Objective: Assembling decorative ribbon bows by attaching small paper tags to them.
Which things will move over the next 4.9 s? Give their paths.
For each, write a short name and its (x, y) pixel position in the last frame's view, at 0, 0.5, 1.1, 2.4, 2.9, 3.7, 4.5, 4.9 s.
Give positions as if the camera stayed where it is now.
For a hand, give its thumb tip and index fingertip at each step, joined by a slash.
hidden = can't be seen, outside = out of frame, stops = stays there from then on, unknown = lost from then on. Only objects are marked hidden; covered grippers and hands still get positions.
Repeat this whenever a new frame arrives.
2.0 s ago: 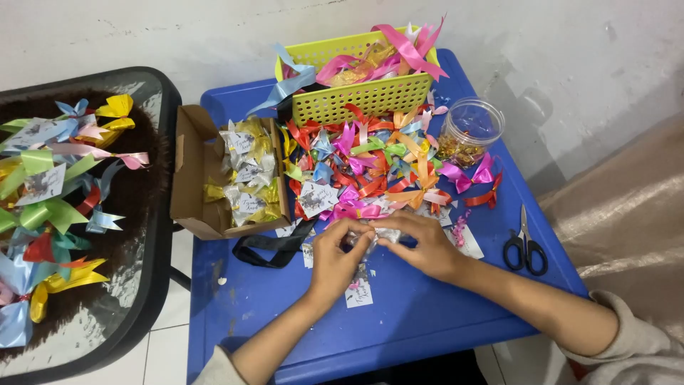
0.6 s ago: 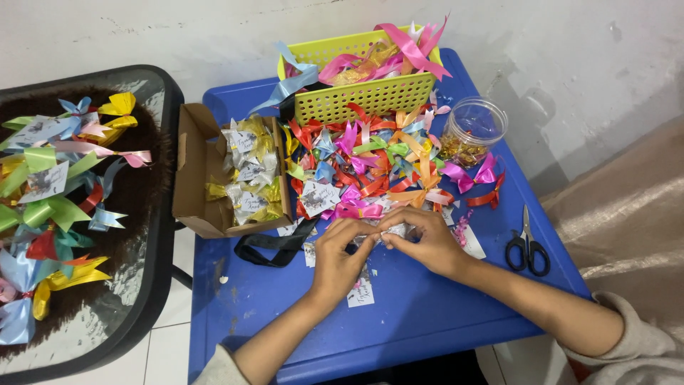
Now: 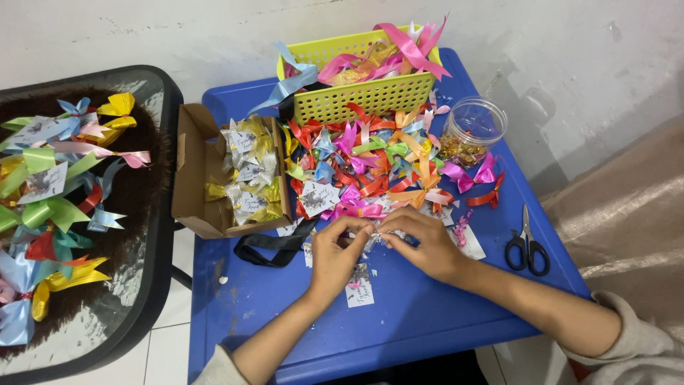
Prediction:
silver ribbon bow: (375, 232) (373, 232) (376, 237) (384, 234) (380, 239) (391, 252) (381, 243) (373, 232)
small printed paper tag: (320, 197) (320, 197) (320, 197) (320, 197) (320, 197) (320, 197) (318, 192) (377, 195)
left hand: (372, 230)/(373, 226) (372, 229)/(372, 226) (379, 233)/(381, 222) (381, 238)/(384, 232) (383, 240)/(385, 236) (390, 249)/(390, 248) (381, 239)/(379, 239) (372, 230)/(370, 225)
right hand: (382, 234)/(375, 232) (381, 242)/(373, 240) (382, 234)/(378, 234) (386, 234)/(384, 233) (387, 236)/(386, 234) (349, 203)/(342, 196) (334, 192)/(325, 192) (379, 196)/(373, 184)

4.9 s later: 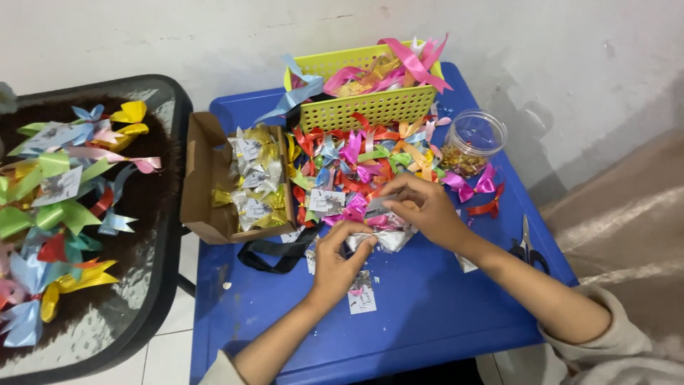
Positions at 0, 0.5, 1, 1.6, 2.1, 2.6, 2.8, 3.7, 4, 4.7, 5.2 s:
small printed paper tag: (381, 203) (391, 208) (393, 208) (392, 216) (389, 219) (381, 224) (380, 226) (377, 225) (376, 226) (378, 230) (377, 239)
left hand: (376, 238)/(374, 232) (374, 237)/(374, 230) (376, 243)/(374, 233) (382, 244)/(380, 235) (386, 245)/(383, 237) (373, 239)/(368, 232) (374, 236)/(368, 231) (368, 231)/(366, 228) (369, 233)/(363, 233) (371, 234)/(360, 234) (373, 233)/(374, 229)
right hand: (382, 204)/(377, 192) (393, 205)/(381, 197) (397, 204)/(387, 181) (390, 209)/(381, 190) (386, 213)/(376, 192) (376, 236)/(372, 218) (377, 233)/(369, 223) (383, 224)/(381, 222) (383, 223)/(380, 224) (378, 233)/(377, 227) (378, 233)/(376, 225)

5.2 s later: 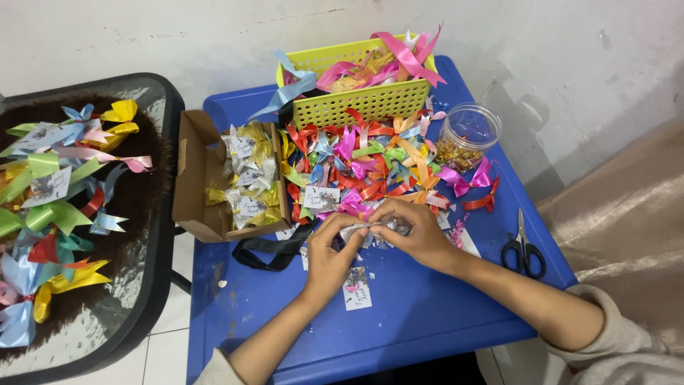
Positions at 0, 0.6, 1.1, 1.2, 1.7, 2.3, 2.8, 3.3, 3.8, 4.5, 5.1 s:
small printed paper tag: (371, 235) (368, 243) (365, 248) (364, 249) (363, 253) (365, 245) (374, 239) hidden hidden hidden (367, 243)
left hand: (367, 230)/(367, 225) (366, 229)/(367, 228) (366, 231)/(368, 229) (367, 230)/(369, 229) (364, 226)/(369, 224) (363, 227)/(365, 223) (371, 234)/(364, 212) (376, 235)/(370, 217) (372, 237)/(367, 222) (371, 235)/(356, 210) (356, 227)/(356, 219)
right hand: (372, 230)/(370, 221) (370, 231)/(367, 225) (370, 230)/(364, 232) (371, 231)/(364, 234) (373, 238)/(366, 236) (372, 236)/(367, 227) (375, 225)/(373, 223) (375, 224)/(375, 225) (373, 226)/(372, 225) (373, 225)/(373, 225) (373, 236)/(372, 203)

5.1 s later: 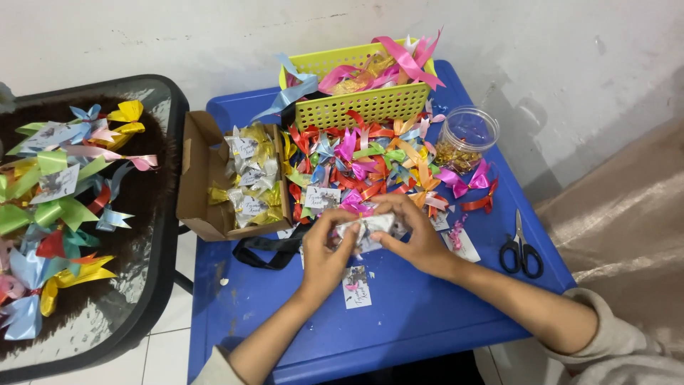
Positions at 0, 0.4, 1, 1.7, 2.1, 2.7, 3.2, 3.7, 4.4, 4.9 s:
silver ribbon bow: (364, 226) (360, 208) (231, 156) (226, 154) (227, 148) (234, 151) stops
small printed paper tag: (368, 242) (369, 208) (249, 158) hidden hidden (240, 145) stops
wide pink ribbon strip: (407, 62) (407, 62) (407, 62) (407, 62) (407, 62) (407, 62) (407, 62) (386, 40) (386, 42) (382, 12)
left hand: (357, 226)/(357, 218) (366, 225)/(341, 200) (363, 235)/(368, 233) (363, 236)/(361, 242) (364, 236)/(362, 246) (365, 241)/(365, 249) (367, 232)/(373, 231) stops
right hand: (373, 235)/(373, 203) (387, 200)/(391, 186) (259, 143)/(248, 142) (240, 159)/(228, 160) (235, 166)/(232, 170) (246, 177)/(234, 185) (346, 50)/(342, 52) (357, 55)/(389, 86) (396, 59)/(400, 75) (396, 5)/outside

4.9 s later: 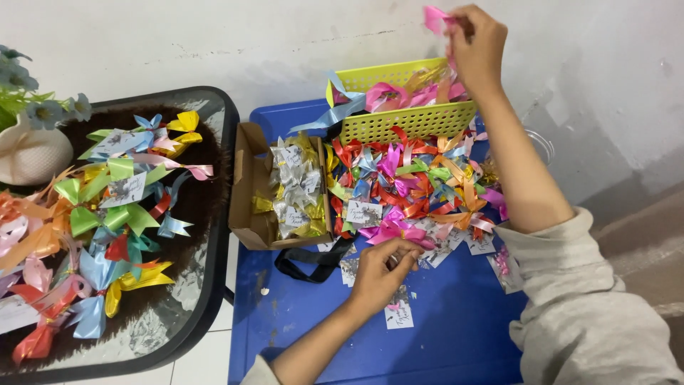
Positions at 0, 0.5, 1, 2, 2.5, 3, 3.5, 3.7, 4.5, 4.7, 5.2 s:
wide pink ribbon strip: (447, 32) (418, 108) (418, 108) (418, 108) (418, 108) (415, 116) (408, 100) (402, 80) (376, 128) stops
gold ribbon strip: (425, 78) (427, 73) (427, 75) (446, 29) (417, 57) (377, 232) (390, 241) (393, 241) (400, 273) (408, 270) (424, 236)
left hand: (417, 252)/(423, 252) (418, 253)/(425, 253) (417, 253)/(424, 254) (414, 252)/(420, 239) (410, 244)/(395, 215) (399, 232)/(398, 230) (414, 248)/(413, 245) (411, 247)/(415, 247) (430, 280)/(438, 289) (434, 289)/(435, 295) (379, 236)/(388, 267)
right hand: (454, 24)/(442, 18) (429, 78)/(426, 85) (435, 79)/(431, 86) (448, 55)/(460, 15) (438, 45)/(427, 36) (410, 160)/(401, 153) (407, 114)/(397, 99) (408, 74)/(409, 54) (407, 260)/(387, 263) (432, 245)/(421, 269) (451, 223)/(467, 238)

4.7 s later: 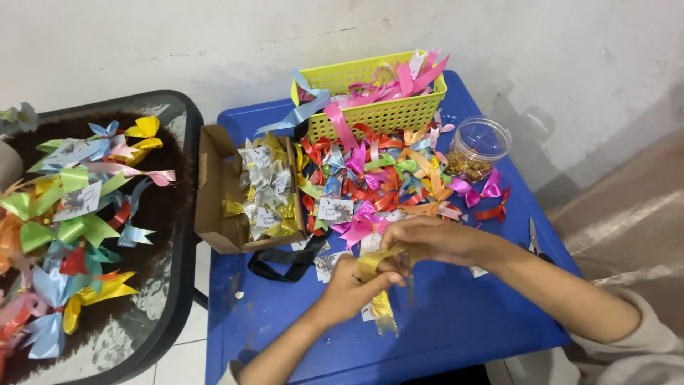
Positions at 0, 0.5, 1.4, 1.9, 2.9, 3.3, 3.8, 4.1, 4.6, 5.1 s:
gold ribbon strip: (374, 260) (390, 226) (397, 225) (383, 227) (388, 232) (380, 235) (379, 237) (382, 243) (385, 250) (389, 260)
left hand: (400, 276)/(403, 282) (346, 229)/(358, 259) (366, 240)/(375, 223) (367, 229)/(373, 223) (389, 247)/(386, 237) (383, 240)/(378, 235) (393, 249)/(387, 245) (394, 251)/(388, 248) (396, 257)/(394, 253) (396, 257)/(396, 255)
right hand: (394, 234)/(387, 258) (417, 212)/(434, 225) (408, 228)/(398, 215) (404, 231)/(400, 224) (393, 243)/(393, 233) (392, 249)/(386, 235) (393, 245)/(394, 238) (395, 246)/(396, 241) (399, 232)/(401, 247) (393, 243)/(412, 249)

